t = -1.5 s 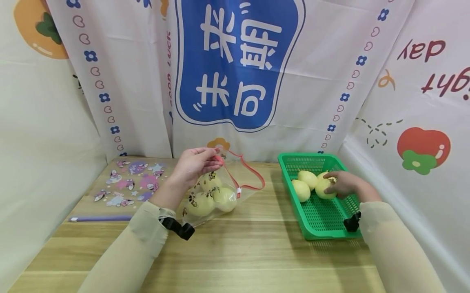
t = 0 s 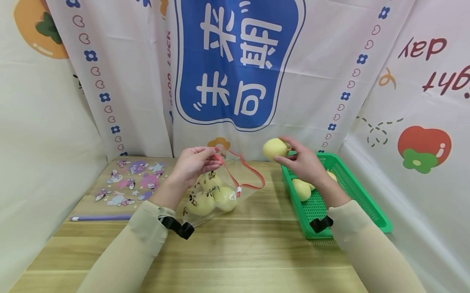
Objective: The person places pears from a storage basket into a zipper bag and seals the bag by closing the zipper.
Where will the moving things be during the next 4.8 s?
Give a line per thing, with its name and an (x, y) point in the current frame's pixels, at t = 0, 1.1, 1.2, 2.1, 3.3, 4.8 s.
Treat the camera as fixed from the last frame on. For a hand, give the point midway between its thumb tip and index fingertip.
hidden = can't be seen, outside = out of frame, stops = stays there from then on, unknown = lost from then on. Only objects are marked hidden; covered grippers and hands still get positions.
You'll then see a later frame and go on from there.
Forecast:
clear Mickey bag with red zipper: (219, 189) (213, 190) (213, 190) (210, 187) (211, 188) (237, 189)
yellow pear: (275, 150) (239, 170) (237, 172) (217, 176) (211, 181) (238, 188)
left hand: (211, 151) (211, 150) (211, 150) (201, 145) (199, 145) (215, 165)
right hand: (270, 147) (233, 169) (230, 171) (219, 169) (223, 188) (253, 155)

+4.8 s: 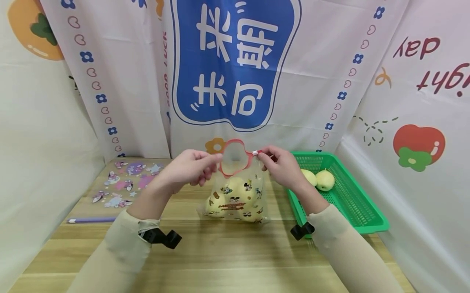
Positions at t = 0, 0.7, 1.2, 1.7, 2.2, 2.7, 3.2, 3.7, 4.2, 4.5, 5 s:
clear Mickey bag with red zipper: (235, 189) (235, 192) (234, 187) (235, 190) (236, 193) (238, 194) (238, 194) (242, 197) (247, 200) (246, 199) (241, 197)
left hand: (212, 166) (216, 167) (197, 159) (186, 162) (186, 168) (192, 168) (225, 159) (271, 164) (276, 168) (274, 169) (256, 169)
right hand: (250, 155) (252, 160) (266, 159) (277, 166) stops

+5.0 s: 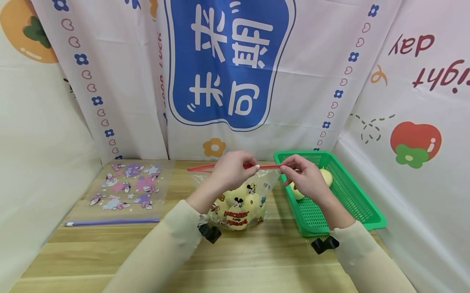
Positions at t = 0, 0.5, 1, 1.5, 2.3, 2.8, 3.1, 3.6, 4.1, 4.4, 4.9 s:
clear Mickey bag with red zipper: (238, 197) (237, 196) (237, 196) (237, 196) (237, 197) (235, 193) (234, 186) (235, 165) (234, 158) stops
yellow pear: (237, 192) (235, 191) (236, 190) (235, 190) (235, 191) (234, 189) (232, 183) (233, 165) (233, 160) stops
left hand: (252, 169) (230, 169) (211, 168) (194, 168) (190, 179) (190, 175) (188, 165) (192, 146) (196, 140) stops
right hand: (274, 167) (275, 166) (275, 166) (276, 166) (273, 169) (272, 174) (273, 167) (269, 149) (262, 141) stops

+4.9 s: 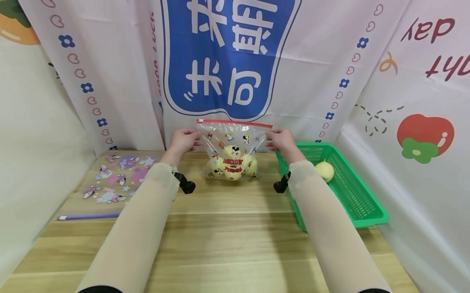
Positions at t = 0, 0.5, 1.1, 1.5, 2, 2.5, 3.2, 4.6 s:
clear cartoon bag with purple zipper: (114, 183) (114, 183) (114, 183) (120, 184) (127, 192) (160, 218) (205, 221) (210, 207)
left hand: (193, 132) (177, 138) (141, 197) (126, 211) (151, 201) (192, 190) (217, 180) (209, 170)
right hand: (262, 132) (265, 134) (246, 175) (240, 186) (239, 186) (231, 187) (218, 189) (240, 178)

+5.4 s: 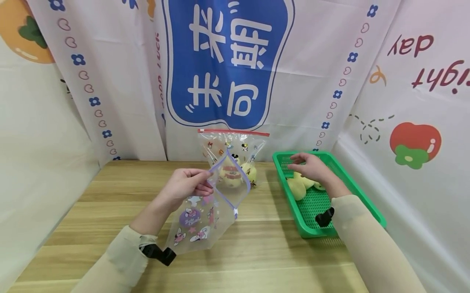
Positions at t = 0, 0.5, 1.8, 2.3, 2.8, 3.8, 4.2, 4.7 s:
yellow pear: (296, 189) (296, 189) (297, 173) (285, 158) (265, 158) (225, 187) (213, 198) (202, 204)
right hand: (281, 163) (283, 182) (290, 169) (280, 154) (259, 155) (212, 187) (219, 194) (211, 185)

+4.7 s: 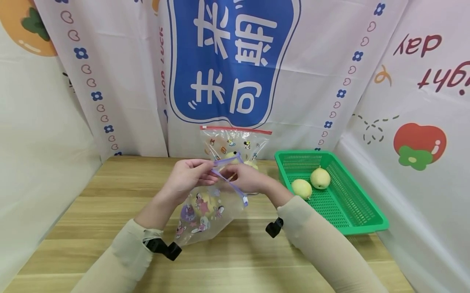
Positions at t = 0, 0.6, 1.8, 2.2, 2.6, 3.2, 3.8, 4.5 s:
yellow pear: (301, 189) (301, 189) (301, 189) (301, 189) (302, 189) (303, 189) (302, 176) (300, 159)
left hand: (208, 166) (204, 167) stops
right hand: (213, 182) (239, 170) (288, 166) (290, 173) (290, 185) (292, 187) (293, 173) (294, 156)

